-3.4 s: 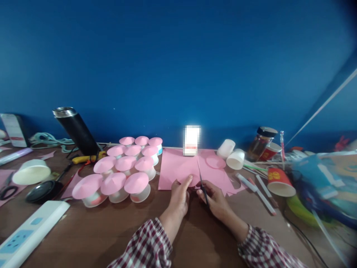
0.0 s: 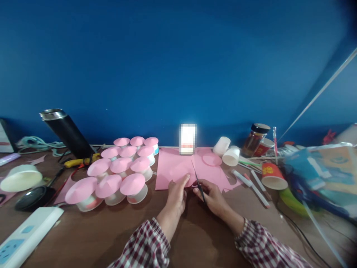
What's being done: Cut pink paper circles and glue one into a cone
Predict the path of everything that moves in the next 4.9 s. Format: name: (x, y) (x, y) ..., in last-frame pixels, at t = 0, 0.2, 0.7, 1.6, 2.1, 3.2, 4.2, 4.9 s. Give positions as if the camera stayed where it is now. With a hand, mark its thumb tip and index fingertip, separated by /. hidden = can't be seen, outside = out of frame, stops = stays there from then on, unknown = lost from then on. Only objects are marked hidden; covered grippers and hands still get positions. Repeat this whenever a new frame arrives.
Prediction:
right hand: (194, 189)/(192, 186) (194, 190)/(192, 186) (194, 189)/(193, 189) (193, 189)/(191, 185) (193, 189)/(192, 187) (194, 188)/(191, 185) (193, 191)/(191, 183) (193, 195)/(200, 190)

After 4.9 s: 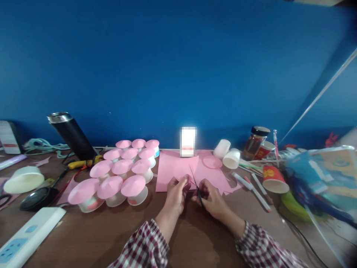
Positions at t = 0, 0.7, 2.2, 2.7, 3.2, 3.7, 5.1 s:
right hand: (193, 197)/(200, 192) (196, 192)/(192, 186) stops

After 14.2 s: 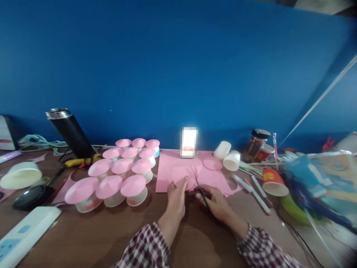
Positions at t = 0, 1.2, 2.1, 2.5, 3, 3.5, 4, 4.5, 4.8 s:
black-handled scissors: (199, 187) (199, 186) (200, 187) (200, 186) (199, 187) (203, 184) (205, 181) (205, 182) (210, 182)
right hand: (196, 194)/(193, 194) (196, 194)/(193, 193) (196, 194)/(195, 194) (196, 193)/(194, 195) (196, 193)/(195, 196) (199, 189)/(201, 186) (201, 185)/(206, 184) (200, 185)/(204, 181) (204, 183)/(207, 173)

